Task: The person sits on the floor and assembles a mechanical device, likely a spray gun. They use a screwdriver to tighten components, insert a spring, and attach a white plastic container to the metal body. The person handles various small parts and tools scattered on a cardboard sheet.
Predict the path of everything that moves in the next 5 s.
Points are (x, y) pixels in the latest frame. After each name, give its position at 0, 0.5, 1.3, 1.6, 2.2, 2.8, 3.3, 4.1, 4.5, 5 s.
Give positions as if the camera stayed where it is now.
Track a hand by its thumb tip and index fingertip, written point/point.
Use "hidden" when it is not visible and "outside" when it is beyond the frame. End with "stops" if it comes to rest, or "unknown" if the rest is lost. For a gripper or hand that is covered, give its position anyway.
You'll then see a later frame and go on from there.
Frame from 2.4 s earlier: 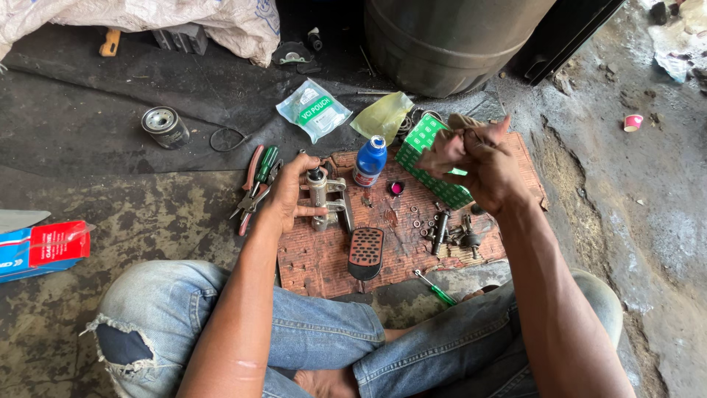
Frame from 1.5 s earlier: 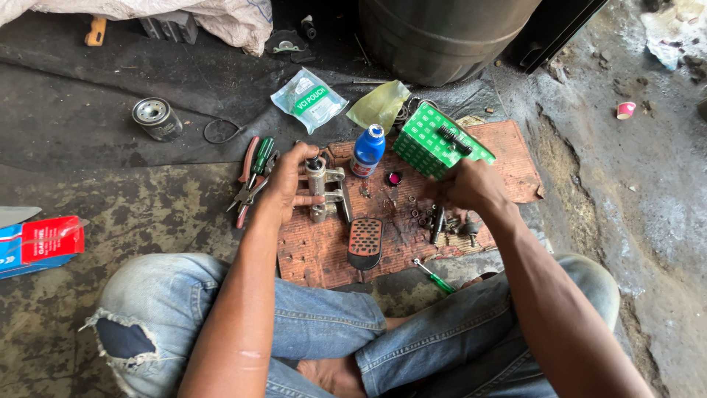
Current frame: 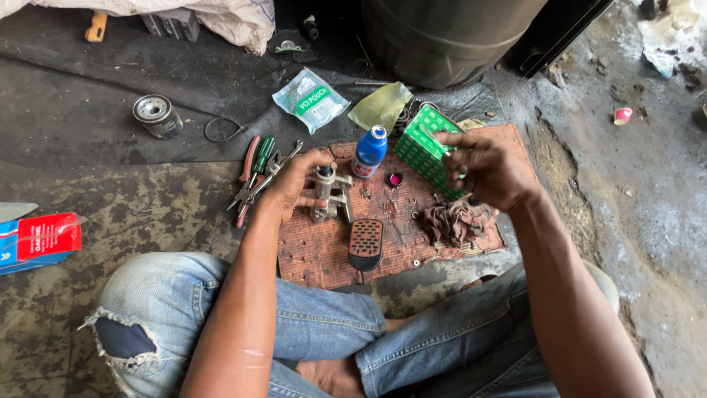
small green screwdriver: (455, 161) (391, 160) (369, 170) (367, 171) (375, 161) (367, 164) (365, 160) (362, 163) (362, 163) (386, 148)
left hand: (325, 157)/(332, 161) (339, 169)/(343, 178) (341, 168)/(347, 180) (342, 170)/(346, 182) (338, 169)/(343, 178) (340, 171)/(344, 180) (339, 170)/(344, 179) (336, 178)/(339, 187) (339, 178)/(343, 187) (337, 176)/(340, 182)
right hand: (455, 156)/(439, 143) (380, 174)/(375, 166) (362, 185)/(358, 171) (358, 184)/(357, 171) (371, 164)/(363, 159) (359, 171)/(355, 167) (357, 173)/(361, 154) (354, 177)/(358, 160) (354, 176)/(358, 160) (381, 154)/(383, 141)

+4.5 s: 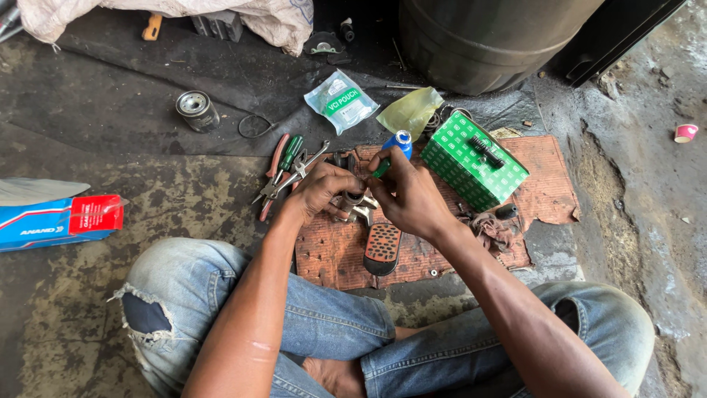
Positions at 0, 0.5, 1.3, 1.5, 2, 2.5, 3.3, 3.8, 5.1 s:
metal master cylinder body with pedal: (355, 206) (354, 205) (350, 202) (352, 200) (352, 201) (353, 200) (341, 196) stops
small green screwdriver: (379, 170) (404, 156) (404, 157) (404, 155) (411, 152) (389, 167) hidden hidden (391, 258)
long screwdriver with dark green handle: (288, 158) (288, 158) (288, 158) (288, 158) (288, 158) (288, 158) (288, 158) (292, 164) (323, 85)
left hand: (358, 182)/(363, 191) (357, 180)/(360, 185) (348, 177)/(355, 176) (351, 178)/(357, 182) (350, 185)/(356, 182) (350, 181)/(356, 183) (348, 202)/(344, 184) (346, 192)/(347, 176) (352, 198)/(349, 186)
right hand: (372, 181)/(378, 165) (402, 161)/(404, 148) (398, 164)/(401, 151) (397, 163)/(401, 151) (404, 148)/(400, 151) (401, 179)/(390, 177) (299, 149)/(299, 137) (292, 147)/(306, 136) (335, 49)/(330, 53)

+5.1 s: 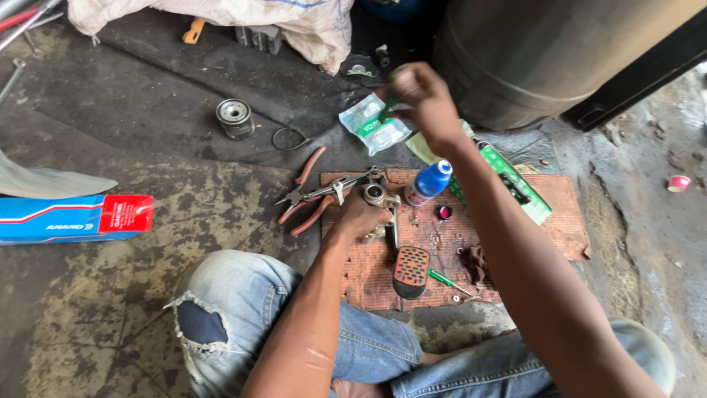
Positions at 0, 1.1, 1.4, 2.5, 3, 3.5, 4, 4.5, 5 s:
metal master cylinder body with pedal: (379, 210) (385, 214) (384, 213) (385, 215) (387, 216) (385, 215) (398, 237) (397, 238) (379, 210)
long screwdriver with dark green handle: (388, 106) (473, 99) (413, 169) (407, 190) (402, 190) (397, 188) hidden hidden hidden
left hand: (388, 215)/(384, 203) (378, 216)/(385, 212) (380, 214)/(384, 211) (381, 217)/(390, 211) (383, 217)/(389, 213) (384, 215)/(386, 212) (400, 205)/(399, 201) (393, 208)/(392, 194) (376, 216)/(384, 201)
right hand: (402, 74)/(394, 77) (502, 60)/(472, 99) (439, 107)/(428, 135) (432, 148)/(427, 175) (409, 156)/(403, 176) (406, 158)/(407, 176) (394, 163)/(396, 185) (375, 163)/(377, 181) (455, 203)/(449, 209)

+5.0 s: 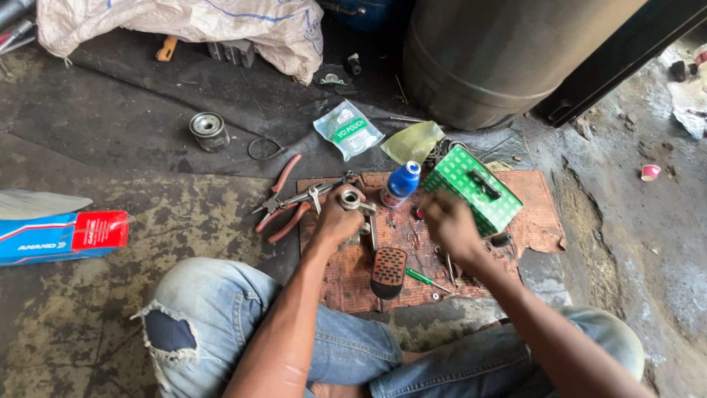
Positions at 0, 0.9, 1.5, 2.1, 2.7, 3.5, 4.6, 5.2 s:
metal master cylinder body with pedal: (356, 213) (361, 214) (363, 215) (373, 227) stops
black piston with spring: (484, 185) (483, 182) (502, 167) (403, 202) (395, 197) (398, 201) (410, 204) (400, 197)
left hand: (353, 220)/(361, 204) (371, 215)/(368, 202) (365, 219)/(366, 206) (380, 191)/(377, 217) (373, 186)/(371, 210) (380, 189)/(376, 213) (389, 191)/(375, 218) (378, 187)/(376, 207)
right hand: (425, 202)/(421, 209) (485, 190)/(491, 179) (506, 174)/(508, 169) (421, 207)/(420, 205) (447, 228)/(437, 225) (417, 218)/(412, 204) (408, 216)/(402, 198) (455, 222)/(437, 200)

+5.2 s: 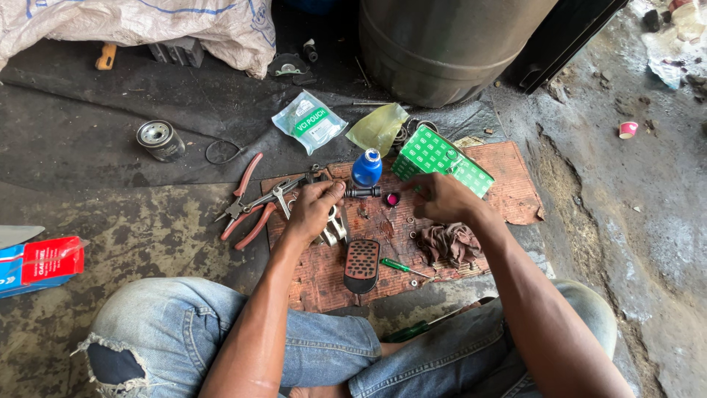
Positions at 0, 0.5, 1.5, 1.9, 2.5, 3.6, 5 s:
right hand: (424, 211)/(405, 190) (417, 222)/(392, 197) (378, 206)/(376, 192) (379, 203)/(379, 201) (388, 202)/(387, 189) (388, 191)/(377, 194) (442, 231)/(447, 238)

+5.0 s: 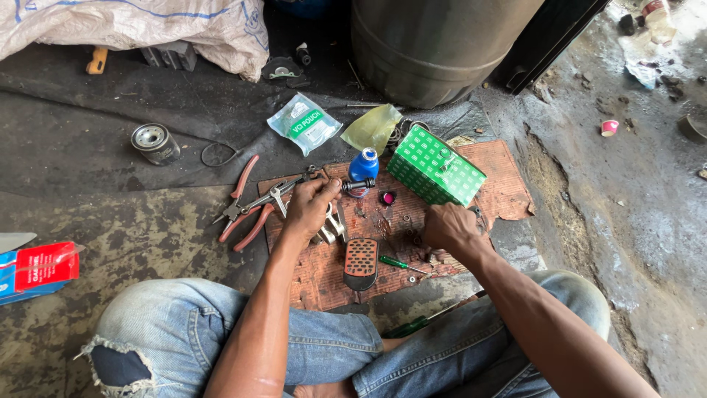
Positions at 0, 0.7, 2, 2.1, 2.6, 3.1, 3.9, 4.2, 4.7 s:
dirty brown rag: (433, 238) (424, 233) (456, 230) stops
black piston with spring: (355, 185) (356, 186) (338, 200) (337, 202) (333, 204) (334, 209) hidden hidden hidden
left hand: (339, 180)/(341, 197) (339, 184)/(341, 201) (319, 174)/(341, 197) (319, 175)/(339, 197) (312, 172)/(350, 191) (319, 178)/(354, 199) (322, 177)/(354, 196) (326, 171)/(348, 205) (319, 167)/(352, 195)
right hand: (438, 228)/(443, 235) (430, 234)/(429, 219) (342, 202)/(340, 184) (344, 202)/(341, 184) (339, 214)/(330, 191) (344, 220)/(341, 201) (342, 218)/(346, 200) (340, 221)/(342, 210) (345, 215)/(336, 213)

